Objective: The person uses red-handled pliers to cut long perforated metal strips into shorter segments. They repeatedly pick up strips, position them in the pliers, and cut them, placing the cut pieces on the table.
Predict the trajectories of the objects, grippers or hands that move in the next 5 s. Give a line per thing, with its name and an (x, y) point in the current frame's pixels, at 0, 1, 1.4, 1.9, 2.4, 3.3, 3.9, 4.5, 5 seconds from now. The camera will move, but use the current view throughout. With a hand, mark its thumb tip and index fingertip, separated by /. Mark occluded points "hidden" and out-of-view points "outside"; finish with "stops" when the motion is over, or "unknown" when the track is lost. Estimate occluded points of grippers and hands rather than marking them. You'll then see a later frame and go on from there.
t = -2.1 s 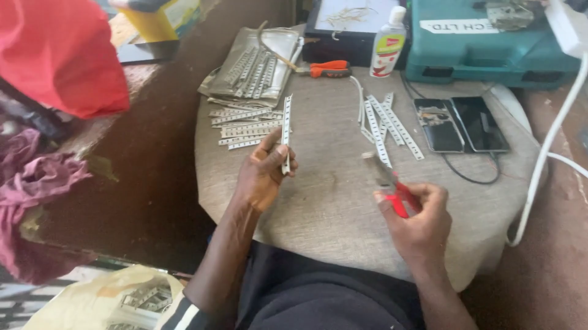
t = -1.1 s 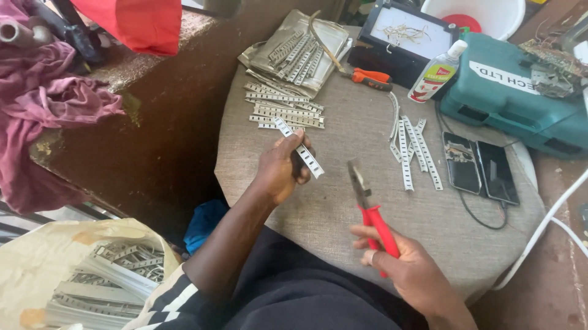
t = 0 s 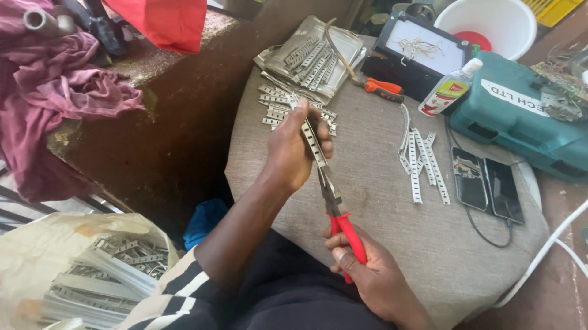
red-handled pliers: (338, 218) (322, 221) (325, 222) (321, 220) (326, 219) (324, 224) (326, 232) (325, 231) (332, 230)
perforated metal strip: (310, 136) (307, 136) (312, 135) (312, 126) (318, 125) (320, 126) (324, 136) (337, 132) (332, 124)
left hand: (304, 100)/(318, 116) (294, 70)/(310, 112) (298, 70)/(312, 111) (296, 62)/(315, 104) (302, 62)/(321, 103) (308, 61)/(325, 104) (323, 75)/(330, 115) (323, 80)/(365, 110) (334, 117)/(350, 117)
right hand: (336, 250)/(327, 250) (308, 252)/(300, 251) (311, 254)/(314, 262) (309, 251)/(304, 217) (314, 248)/(304, 232) (317, 248)/(303, 234) (315, 256)/(312, 267) (312, 257)/(299, 242) (314, 255)/(308, 246)

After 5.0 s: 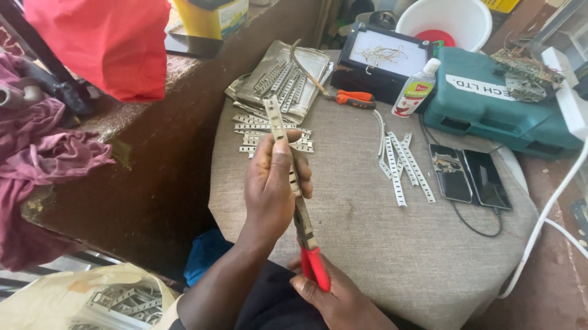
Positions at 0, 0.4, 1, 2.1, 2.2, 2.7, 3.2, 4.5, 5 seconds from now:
red-handled pliers: (310, 248) (357, 249) (362, 238) (361, 223) (362, 220) (366, 219) (365, 223) (369, 226) (379, 214)
perforated metal strip: (283, 148) (275, 181) (281, 213) (292, 207) (292, 205) (299, 201) (293, 205) (299, 204) (306, 190)
left hand: (282, 143)/(300, 138) (291, 181)/(285, 200) (297, 220)/(277, 226) (320, 223)/(294, 217) (326, 232)/(295, 216) (328, 217)/(297, 209) (329, 225)/(293, 214) (331, 223)/(301, 209) (314, 196)/(318, 202)
right hand: (293, 277)/(288, 268) (347, 280)/(335, 258) (374, 258)/(372, 215) (364, 237)/(373, 218) (364, 235)/(373, 216) (366, 234)/(376, 217) (370, 235)/(372, 205) (375, 235)/(381, 210) (390, 222)/(399, 198)

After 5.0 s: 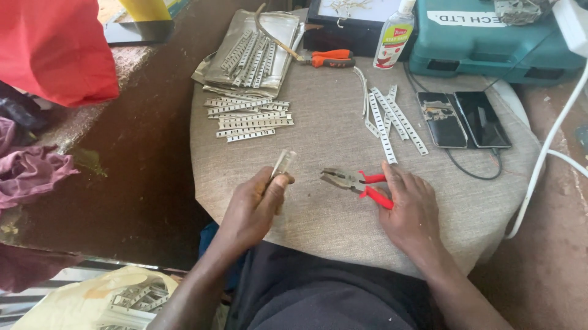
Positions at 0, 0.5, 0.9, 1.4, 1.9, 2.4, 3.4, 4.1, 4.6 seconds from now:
red-handled pliers: (363, 185) (378, 180) (371, 182) (368, 183) (365, 185) (359, 188) (358, 190) (433, 169) (427, 172)
perforated metal strip: (277, 175) (280, 184) (281, 180) (279, 177) (266, 183) (258, 172) (263, 141) (256, 133) (256, 133)
bent perforated metal strip: (367, 120) (367, 120) (367, 120) (367, 120) (367, 120) (367, 120) (367, 120) (367, 120) (359, 111)
left hand: (284, 180)/(292, 185) (284, 177)/(291, 156) (275, 173)/(286, 147) (275, 170)/(277, 148) (264, 169)/(273, 149) (285, 167)/(285, 145) (256, 140)/(256, 144) (334, 150)/(340, 141) (370, 134)/(372, 131)
right hand: (374, 191)/(382, 165) (378, 192)/(387, 162) (375, 191)/(382, 164) (373, 193)/(379, 167) (369, 196)/(375, 167) (367, 201)/(374, 171) (369, 198)/(374, 174) (417, 175)/(419, 166) (415, 177)/(409, 171)

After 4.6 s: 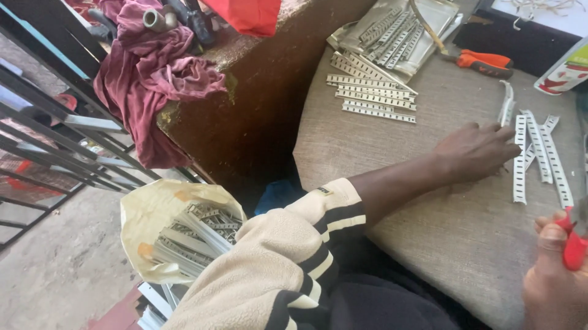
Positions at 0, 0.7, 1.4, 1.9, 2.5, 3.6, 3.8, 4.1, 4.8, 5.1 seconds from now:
red-handled pliers: (576, 229) (586, 224) (564, 229) (503, 235) (491, 240) (479, 236) (474, 230) (477, 217) (473, 213) (474, 212)
bent perforated metal strip: (503, 128) (457, 155) (427, 161) (412, 173) (401, 175) (403, 189) (404, 188) (409, 176) (404, 173) (403, 172)
left hand: (505, 160)/(507, 157) (434, 116)/(433, 124) (444, 132)/(448, 155) (423, 194)/(442, 186) (404, 191)/(439, 189) (427, 225)/(407, 205) (424, 223)/(403, 201) (430, 213)/(411, 187) (434, 203)/(408, 185) (436, 200)/(407, 183)
right hand: (556, 228)/(546, 218) (555, 220)/(567, 219) (544, 220)/(525, 216) (500, 250)/(482, 246) (489, 258)/(473, 247) (476, 252)/(482, 219) (474, 247)/(494, 225) (465, 231)/(502, 204) (464, 224)/(505, 220) (466, 223)/(511, 221)

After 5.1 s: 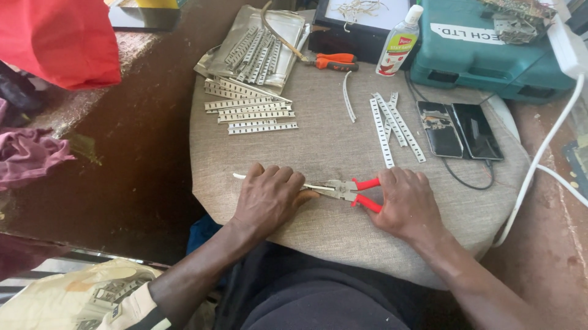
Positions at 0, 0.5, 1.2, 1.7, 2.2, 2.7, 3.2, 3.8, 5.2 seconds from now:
red-handled pliers: (356, 192) (354, 193) (358, 193) (358, 195) (362, 194) (397, 185) (353, 227) (344, 238) (335, 235)
bent perforated metal strip: (284, 182) (281, 184) (274, 172) (272, 175) (277, 178) (269, 168) (269, 159) (266, 150) (262, 159)
left hand: (318, 197)/(294, 189) (316, 194)/(292, 190) (303, 181)/(289, 173) (304, 183)/(284, 180) (315, 193)/(292, 182) (261, 131)/(268, 123) (229, 106)/(248, 103) (211, 89)/(235, 98) (205, 84)/(232, 100)
right hand: (352, 204)/(382, 190) (354, 204)/(379, 193) (365, 201)/(367, 172) (358, 202)/(367, 187) (360, 203)/(369, 182) (386, 195)/(393, 165) (345, 249)/(347, 254) (335, 262)/(345, 271) (322, 255)/(322, 252)

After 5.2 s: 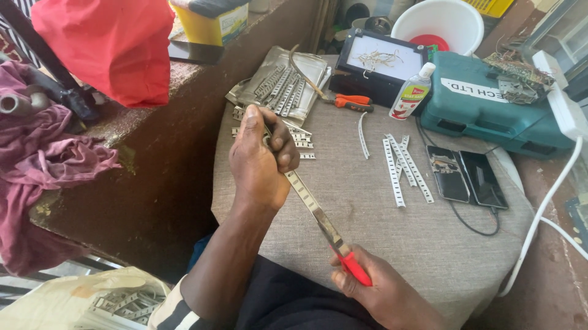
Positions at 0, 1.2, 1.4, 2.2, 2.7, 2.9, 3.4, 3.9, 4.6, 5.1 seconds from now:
red-handled pliers: (346, 257) (345, 268) (354, 264) (336, 257) (342, 261) (346, 263) (344, 255) (334, 253) (331, 256) (378, 250)
bent perforated metal strip: (291, 176) (311, 170) (320, 164) (326, 160) (340, 164) (350, 166) (349, 162) (339, 160) (333, 160) (291, 161)
left hand: (252, 107)/(273, 123) (277, 84)/(315, 111) (296, 74)/(310, 112) (303, 69)/(324, 103) (327, 83)/(347, 127) (354, 79)/(362, 128) (328, 83)/(344, 124) (326, 86)/(341, 127) (321, 92)/(339, 126) (259, 113)/(280, 118)
right hand: (333, 274)/(332, 272) (340, 292)/(333, 301) (359, 288)/(344, 303) (331, 278)/(323, 292) (336, 284)/(328, 297) (343, 287)/(335, 301) (340, 277)/(331, 292) (327, 273)/(323, 287) (322, 279)/(297, 265) (370, 277)/(347, 255)

